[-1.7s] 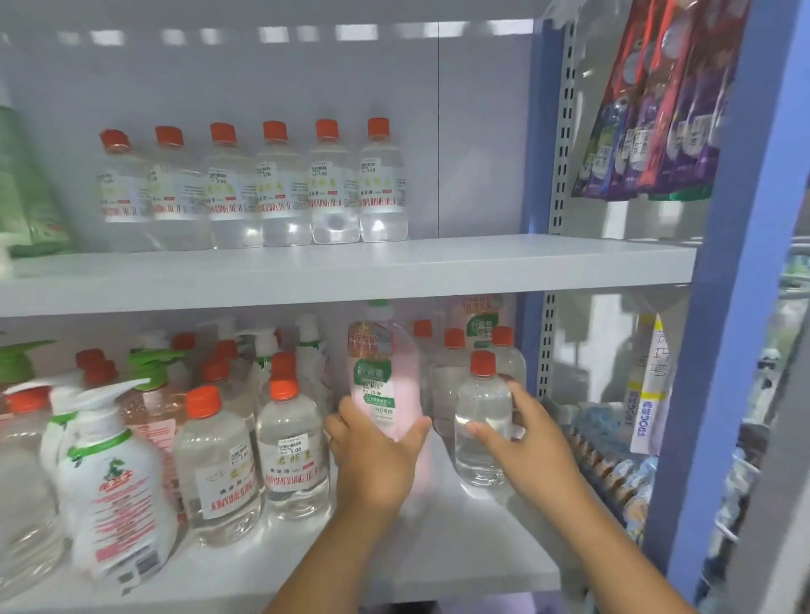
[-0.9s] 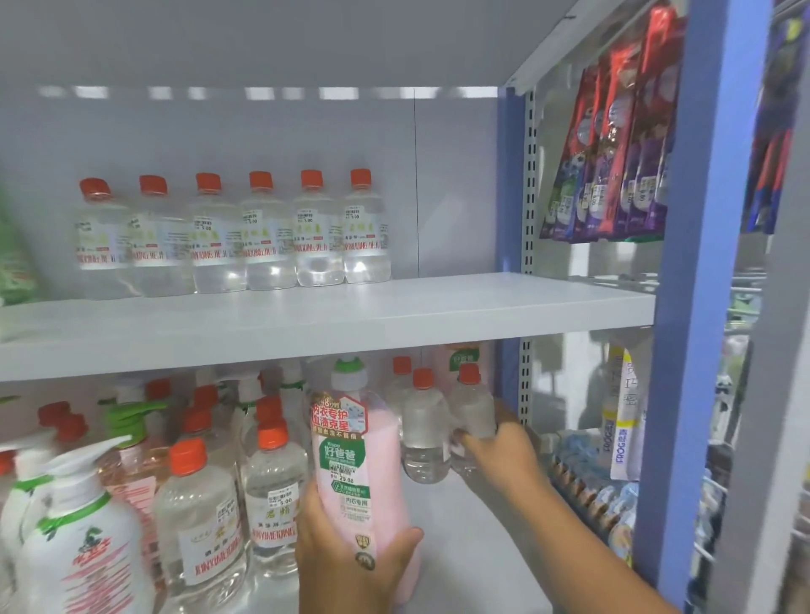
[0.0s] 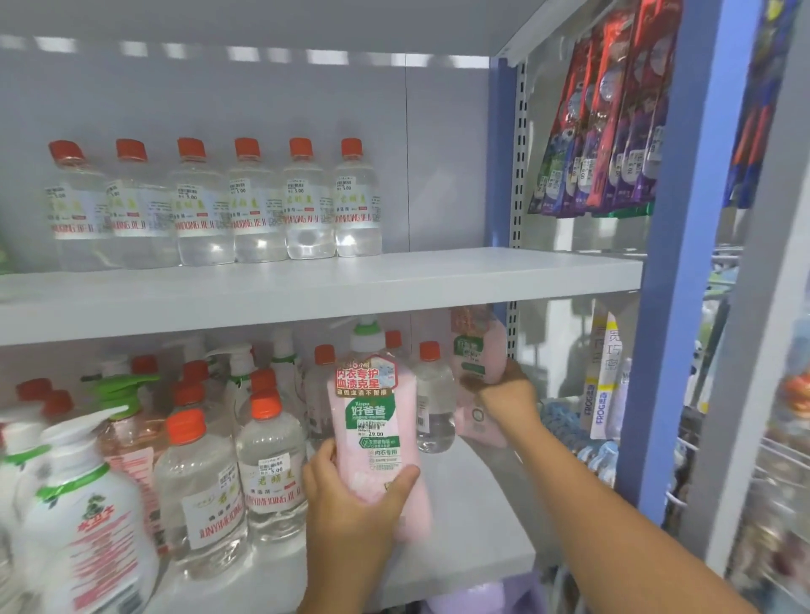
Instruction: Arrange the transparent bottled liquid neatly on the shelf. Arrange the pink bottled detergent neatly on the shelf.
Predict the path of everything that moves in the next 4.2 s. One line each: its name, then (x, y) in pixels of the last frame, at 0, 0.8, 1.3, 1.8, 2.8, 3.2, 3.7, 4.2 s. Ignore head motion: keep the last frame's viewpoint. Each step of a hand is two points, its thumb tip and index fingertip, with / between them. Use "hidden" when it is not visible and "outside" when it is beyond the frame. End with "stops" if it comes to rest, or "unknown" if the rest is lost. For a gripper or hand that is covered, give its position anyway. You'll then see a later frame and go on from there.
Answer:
pink pump detergent bottle: (377, 437) outside hidden hidden outside outside outside outside
pink pump detergent bottle: (478, 370) outside hidden hidden outside outside outside outside
left hand: (416, 478)/(345, 436) outside unknown
right hand: (461, 379)/(477, 369) outside/(375, 609) unknown

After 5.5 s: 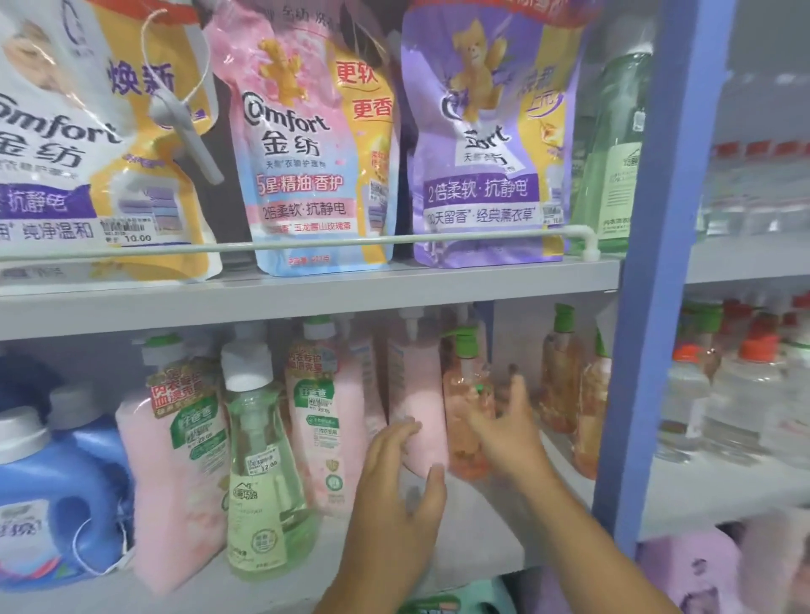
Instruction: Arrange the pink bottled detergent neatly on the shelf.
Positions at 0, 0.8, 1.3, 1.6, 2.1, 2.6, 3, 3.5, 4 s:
orange bottle with green pump: (468, 408) (563, 375) (562, 386) stops
pink pump detergent bottle: (416, 392) (416, 392) (419, 386) (417, 375) (411, 384) (437, 395) (476, 382) (477, 376) (478, 374)
pink pump detergent bottle: (448, 378) (448, 378) (468, 358) (477, 370) (470, 364) (472, 355) stops
left hand: (434, 464)/(426, 427) (516, 416)/(501, 394) (454, 427)/(397, 407) (448, 403)/(421, 408) (422, 415)/(384, 404) (426, 419)/(408, 399) (446, 412)/(458, 395) (444, 405)/(454, 395) (439, 444)/(439, 411)
right hand: (452, 402)/(492, 380) (518, 418)/(525, 379) (459, 387)/(467, 379) (477, 376)/(497, 360) (475, 374)/(478, 368) (480, 368)/(490, 353) (447, 399)/(490, 387) (445, 400)/(493, 384) (455, 406)/(495, 395)

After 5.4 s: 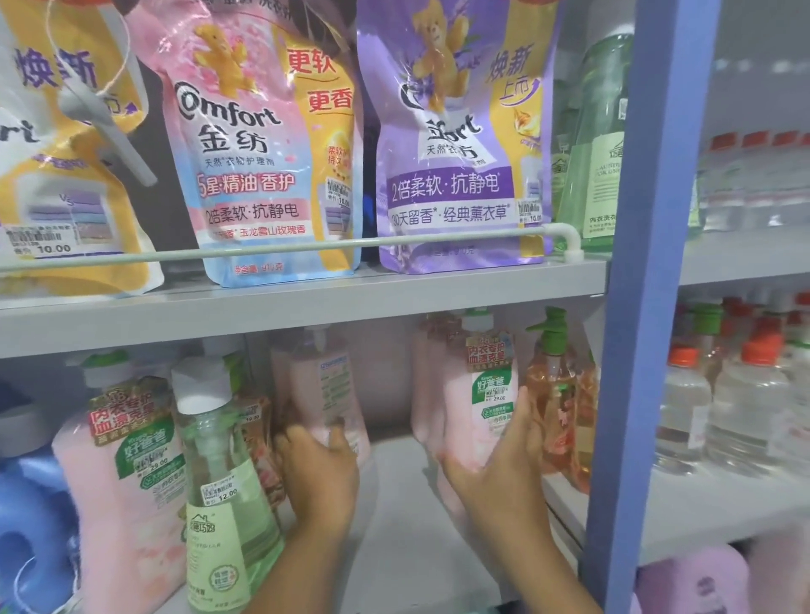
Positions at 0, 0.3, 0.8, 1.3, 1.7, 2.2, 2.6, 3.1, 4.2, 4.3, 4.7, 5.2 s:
pink pump detergent bottle: (481, 405) (486, 402) (484, 402) (485, 401) (484, 399) (425, 409) (377, 418) (375, 384) (391, 379) (391, 379) hidden hidden
pink pump detergent bottle: (327, 395) (334, 404) (372, 408) (394, 422) (416, 446) (497, 429) (480, 407) (480, 404) (478, 404) (476, 404) (476, 404) (467, 404)
pink pump detergent bottle: hidden (314, 397) (314, 397) (314, 397) (314, 397) (314, 397) (314, 397) (314, 397) (368, 410) (375, 416) (381, 411) (377, 399)
left hand: (336, 423)/(312, 438) (335, 421)/(316, 430) (368, 434)/(352, 427) (392, 457)/(384, 422) (433, 512)/(389, 444) (505, 504)/(466, 449) (379, 479)/(352, 435) (372, 426)/(359, 447) (387, 431)/(330, 432) (392, 429)/(338, 425) (410, 437)/(346, 431) (388, 444)/(364, 411)
right hand: (437, 457)/(522, 386) (446, 442)/(528, 382) (449, 445)/(522, 385) (465, 431)/(523, 383) (465, 433)/(513, 383) (462, 476)/(535, 401) (455, 453)/(510, 394) (456, 456)/(510, 394) (456, 453)/(516, 401) (453, 453)/(507, 406) (452, 414)/(493, 400) (448, 415)/(486, 409)

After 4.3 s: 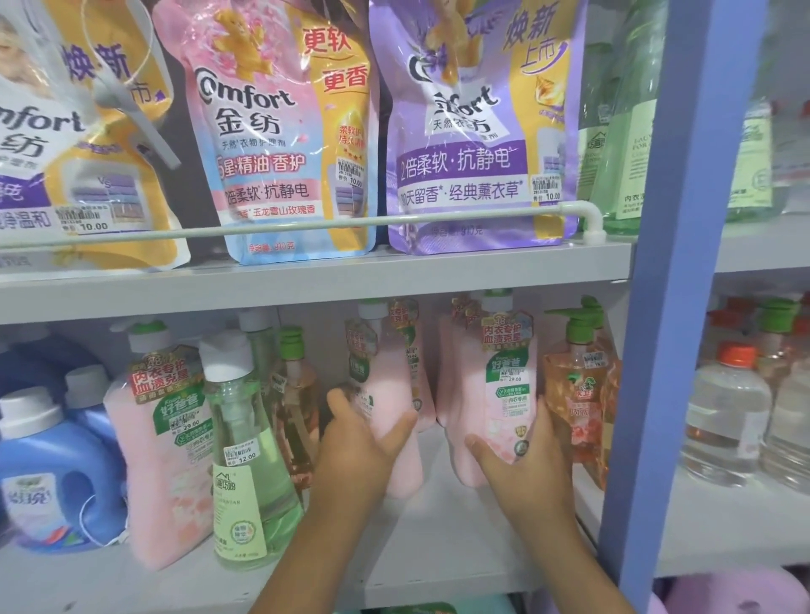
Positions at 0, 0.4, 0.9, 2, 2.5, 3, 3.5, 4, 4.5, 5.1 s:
pink pump detergent bottle: (162, 449) (162, 449) (162, 449) (162, 449) (162, 449) (139, 462) (271, 475) (415, 421) (400, 408) (395, 402)
green pump detergent bottle: (248, 456) (248, 456) (248, 456) (248, 456) (248, 456) (227, 458) (324, 411) (290, 431) stops
pink pump detergent bottle: (383, 395) (393, 391) (395, 381) (396, 377) (397, 379) (397, 379) (397, 379) (397, 379) hidden hidden
left hand: (409, 411)/(356, 403) (426, 420)/(365, 410) (407, 426)/(386, 393) (398, 412)/(392, 387) (327, 457)/(321, 420) (153, 481)/(126, 442) (270, 510)/(265, 454) (426, 483)/(380, 397) (404, 454)/(352, 400) (380, 441)/(355, 388)
right hand: (469, 439)/(530, 397) (468, 401)/(514, 390) (467, 402)/(507, 398) (452, 428)/(497, 393) (465, 440)/(536, 398) (186, 513)/(235, 407) (333, 453)/(349, 406) (419, 446)/(416, 413) (471, 440)/(505, 393) (499, 442)/(503, 392)

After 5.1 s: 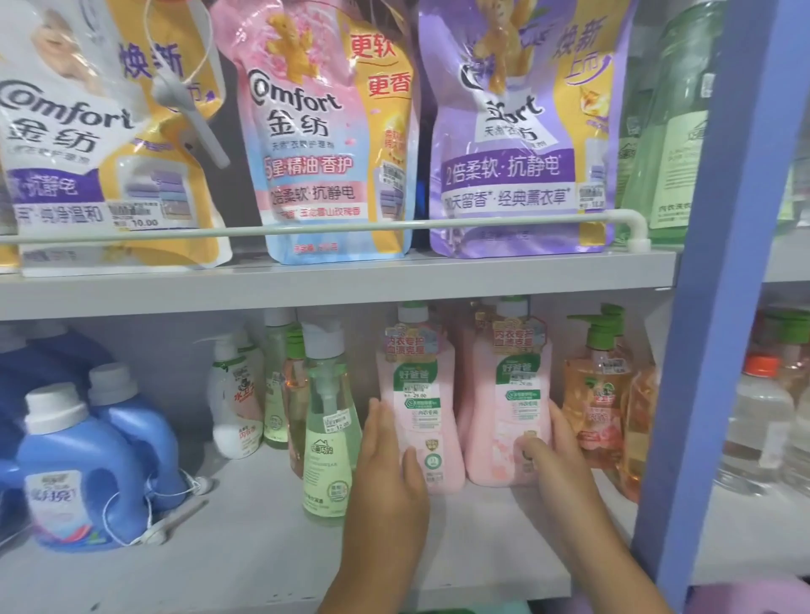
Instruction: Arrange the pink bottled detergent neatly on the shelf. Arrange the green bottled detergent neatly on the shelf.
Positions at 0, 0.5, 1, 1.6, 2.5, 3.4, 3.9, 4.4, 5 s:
green pump detergent bottle: (330, 427) (304, 423) (325, 401) (325, 401) (318, 426) (442, 535) hidden outside outside
orange bottle with green pump: (296, 405) (292, 396) (293, 493) (589, 430) (579, 454) (579, 454) (579, 454) hidden hidden
green pump detergent bottle: (277, 382) (277, 382) (277, 382) (277, 382) (287, 379) (282, 565) outside outside outside
left hand: (406, 444)/(381, 390) (325, 408)/(316, 422) (336, 526)/(287, 426) (483, 504)/(509, 495) (303, 354)/(260, 349) (328, 567)/(279, 506) outside unknown
right hand: (522, 447)/(525, 397) (293, 431)/(338, 374) (345, 460)/(326, 453) (531, 473)/(583, 405) (304, 417)/(328, 401) (400, 508)/(404, 477) outside unknown

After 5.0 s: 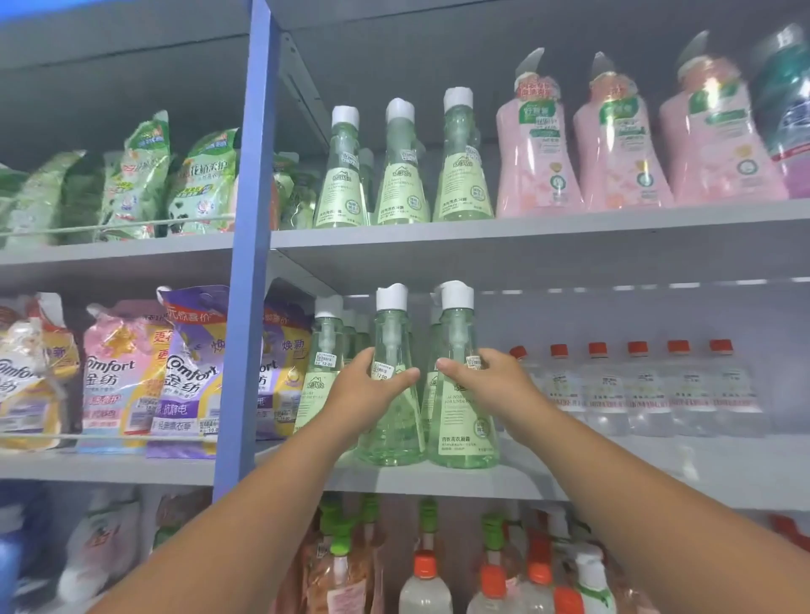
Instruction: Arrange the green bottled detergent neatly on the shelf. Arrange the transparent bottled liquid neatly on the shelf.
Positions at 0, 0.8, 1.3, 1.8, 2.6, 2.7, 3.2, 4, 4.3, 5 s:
green pump detergent bottle: (461, 380) (447, 379) (443, 378) stops
clear red-capped bottle: (425, 589) (425, 589) (425, 589) (425, 589) (425, 589) (425, 589) (425, 589) outside outside (590, 376)
clear red-capped bottle: outside outside outside outside outside outside outside outside outside (725, 362)
left hand: (419, 364)/(368, 341) (404, 342)/(369, 319) (391, 328)/(365, 317) (341, 341)/(323, 318) (342, 406)/(317, 386) (354, 402)/(311, 374) (382, 431)/(358, 398) outside/(418, 600) outside/(430, 605) (646, 375)/(590, 366)
right hand: (437, 358)/(448, 364) (434, 331)/(440, 341) (418, 345)/(440, 347) (425, 359)/(439, 366) (426, 421)/(436, 398) (426, 422)/(437, 398) (437, 419)/(464, 387) outside outside (729, 362)/(728, 360)

